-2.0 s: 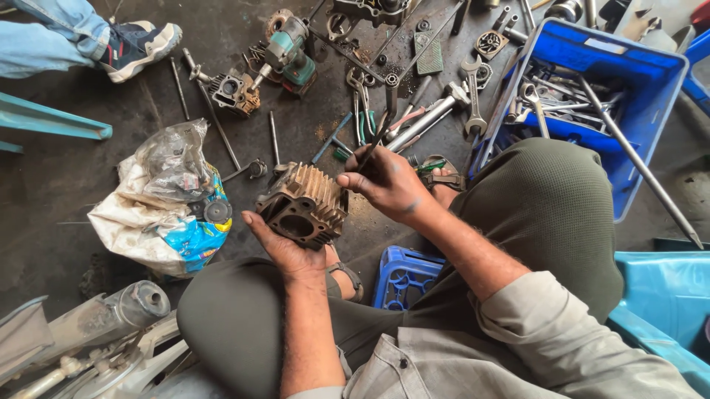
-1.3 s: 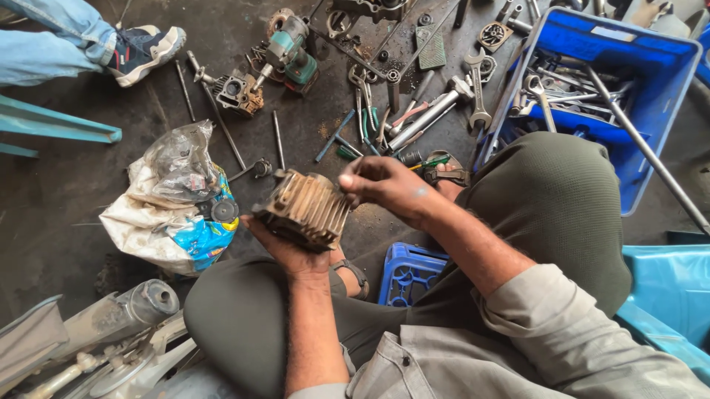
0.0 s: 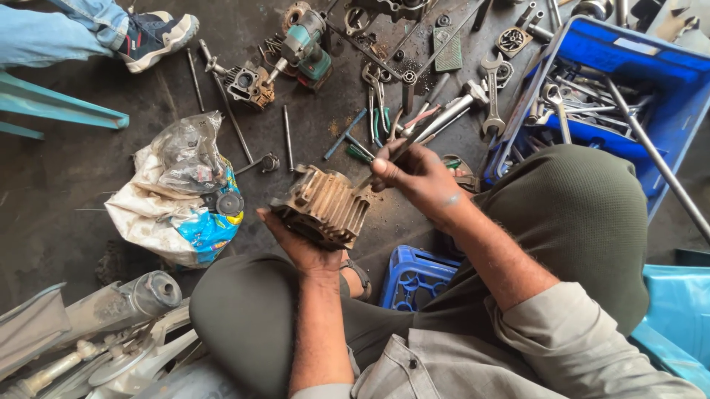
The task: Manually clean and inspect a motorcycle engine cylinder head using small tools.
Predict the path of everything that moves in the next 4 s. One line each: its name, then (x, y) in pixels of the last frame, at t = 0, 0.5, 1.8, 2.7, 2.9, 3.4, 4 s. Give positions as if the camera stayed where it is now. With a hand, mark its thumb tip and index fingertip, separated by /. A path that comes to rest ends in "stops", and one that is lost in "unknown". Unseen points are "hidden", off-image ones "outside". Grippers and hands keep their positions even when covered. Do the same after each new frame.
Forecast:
finned metal engine cylinder: (323, 207) (327, 208) (340, 223) (324, 187) (324, 184) (315, 196) (302, 207)
flat metal scraper blade: (397, 152) (393, 157) (420, 112) (435, 118) (433, 116) (435, 115) (437, 120)
left hand: (260, 216)/(300, 185) (262, 215)/(305, 185) (343, 200)/(319, 209) (342, 182)/(308, 181) (341, 185)/(306, 177) (316, 185)/(293, 185) (290, 198)/(279, 201)
right hand: (378, 163)/(377, 163) (370, 179)/(374, 180) (389, 118)/(393, 120) (412, 128)/(411, 126) (411, 127)/(410, 124) (410, 128)/(410, 124) (414, 132)/(413, 130)

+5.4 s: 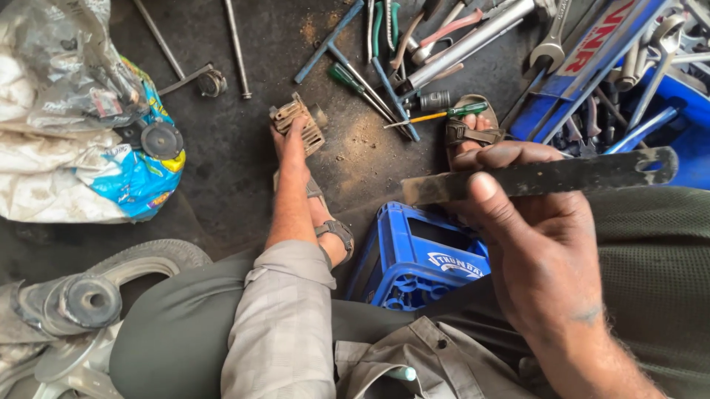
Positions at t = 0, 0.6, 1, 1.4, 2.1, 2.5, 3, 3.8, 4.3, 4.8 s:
finned metal engine cylinder: (297, 125) (303, 125) (306, 125) (300, 131) (300, 129) (303, 130) (300, 129) (300, 132) (307, 133) (311, 132)
flat metal scraper blade: (539, 177) (438, 200) (357, 156) (347, 135) (336, 165) (334, 153) (335, 153) (338, 157) (332, 162) (340, 163)
left hand: (304, 119)/(279, 113) (322, 112)/(278, 112) (318, 112)/(279, 112) (314, 114)/(293, 111) (309, 112)/(291, 109) (313, 112)/(287, 109) (314, 112)/(276, 114) (311, 115)/(289, 115) (316, 117)/(296, 119) (329, 116)/(285, 123)
right hand: (484, 186)/(493, 157) (405, 204)/(404, 178) (344, 161)/(342, 147) (343, 138)/(345, 125) (336, 170)/(331, 152) (338, 178)/(325, 154) (341, 155)/(327, 139) (330, 152)/(325, 143) (332, 163)/(317, 149) (330, 155)/(327, 147)

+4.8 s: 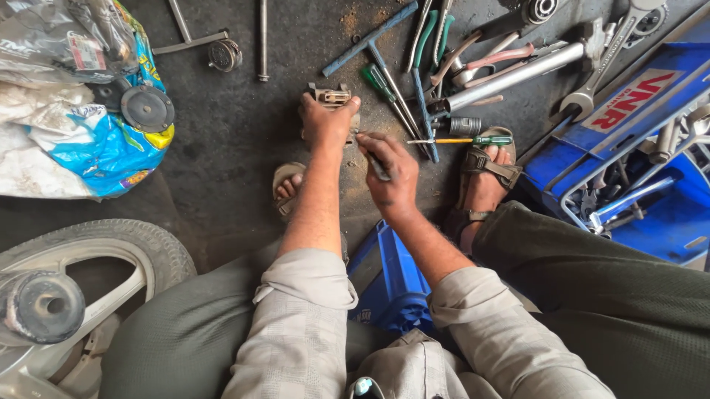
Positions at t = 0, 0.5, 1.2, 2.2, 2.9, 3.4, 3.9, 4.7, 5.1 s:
finned metal engine cylinder: (333, 111) (342, 119) (343, 108) (343, 114) (346, 111) (347, 108) (347, 107) (347, 107) (342, 107)
flat metal scraper blade: (372, 157) (378, 153) (377, 145) (377, 137) (381, 135) (372, 128) (376, 132) (380, 125) (376, 135)
left hand: (359, 99)/(305, 93) (356, 92)/(310, 100) (338, 73)/(313, 94) (328, 75)/(312, 97) (325, 76)/(316, 97) (326, 73)/(317, 94) (328, 72)/(317, 94) (328, 73)/(316, 92) (322, 77)/(317, 92)
right hand: (362, 146)/(362, 136) (375, 147)/(369, 135) (377, 150)/(359, 132) (370, 131)/(362, 123) (375, 132)/(369, 122) (380, 137)/(360, 119) (380, 134)/(363, 118) (373, 123)/(367, 114) (381, 132)/(369, 119)

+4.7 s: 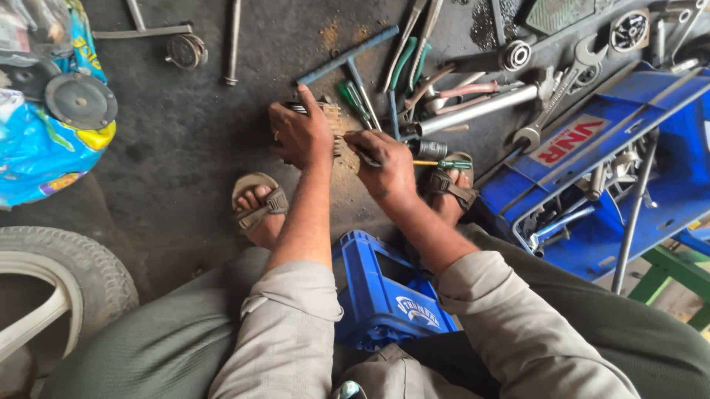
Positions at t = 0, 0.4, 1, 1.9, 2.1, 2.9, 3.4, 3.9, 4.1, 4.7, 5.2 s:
flat metal scraper blade: (361, 152) (357, 162) (370, 163) (372, 154) (377, 155) (378, 167) (375, 165) (369, 161) (362, 146) (366, 135) (368, 138)
left hand: (303, 90)/(287, 107) (297, 93)/(287, 107) (296, 95)/(286, 108) (297, 96)/(288, 110) (297, 95)/(287, 107) (297, 97)/(283, 109) (297, 102)/(285, 114) (296, 99)/(287, 113) (297, 97)/(285, 112) (288, 101)/(278, 116) (295, 97)/(284, 112)
right hand: (353, 149)/(348, 140) (362, 160)/(351, 145) (369, 172)/(355, 151) (362, 148)/(359, 141) (362, 150)/(359, 144) (367, 158)/(365, 151) (362, 163)/(359, 151) (367, 174)/(354, 148) (377, 167)/(361, 144) (396, 170)/(373, 140) (396, 163)/(372, 138)

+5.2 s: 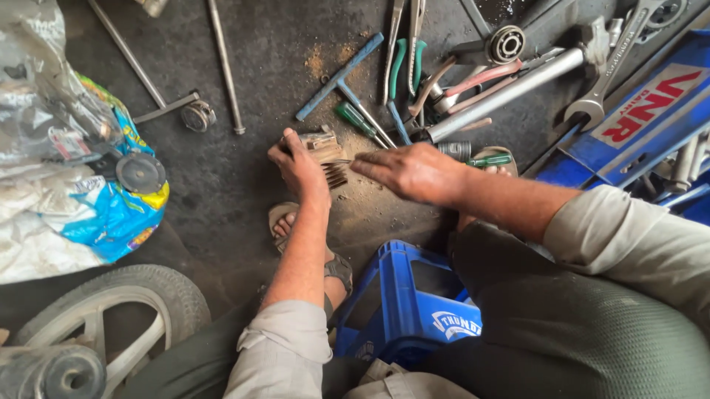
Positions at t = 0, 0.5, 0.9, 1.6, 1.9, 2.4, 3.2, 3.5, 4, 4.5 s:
finned metal engine cylinder: (322, 157) (318, 162) (319, 163) (320, 170) (321, 174) (315, 153) (314, 146) (315, 154) (313, 156) (306, 161)
flat metal scraper blade: (347, 162) (351, 173) (349, 182) (349, 182) (361, 177) (353, 163) (353, 163) (353, 163) (341, 158) (337, 167)
left hand: (287, 129)/(289, 139) (284, 134)/(286, 145) (286, 134)/(286, 145) (300, 143)/(277, 157) (323, 143)/(300, 147) (333, 126)/(279, 122) (320, 114)/(284, 119) (318, 118)/(283, 123) (316, 122)/(281, 125) (310, 128)/(276, 133)
right hand: (382, 180)/(350, 162) (398, 187)/(363, 170) (392, 193)/(361, 181) (388, 192)/(356, 183) (399, 198)/(369, 177) (383, 184)/(357, 154) (379, 171)/(364, 155) (377, 175)/(372, 163) (365, 169)/(355, 156) (359, 178)/(352, 169)

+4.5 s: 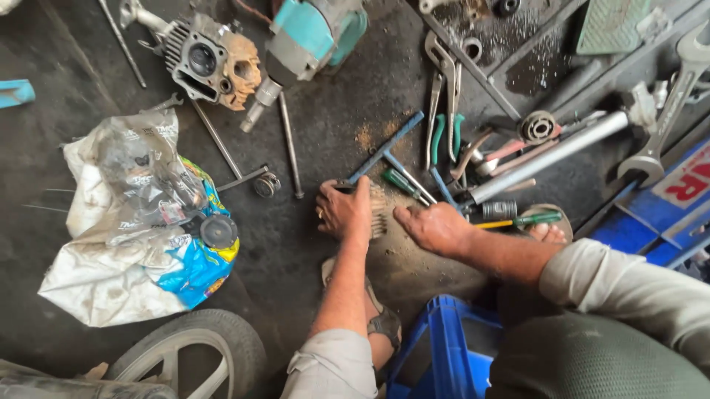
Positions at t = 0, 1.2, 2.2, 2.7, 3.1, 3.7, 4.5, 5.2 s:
finned metal engine cylinder: (361, 207) (361, 207) (356, 209) (355, 211) (353, 209) (352, 211) (342, 215) (346, 222)
flat metal scraper blade: (389, 213) hidden (379, 210) (375, 216) (378, 213) (373, 215) (366, 221) (361, 226)
left hand: (364, 178)/(334, 182) (361, 178)/(332, 179) (350, 179)/(324, 181) (351, 185)/(323, 181) (350, 186)/(322, 185) (349, 179)/(323, 180) (346, 186)/(319, 188) (346, 191)/(321, 189)
right hand: (410, 224)/(404, 215) (416, 216)/(408, 207) (400, 220)/(398, 210) (400, 229)/(396, 218) (394, 219)/(395, 212) (390, 220)/(392, 215) (380, 222)/(381, 216) (388, 234)/(382, 225)

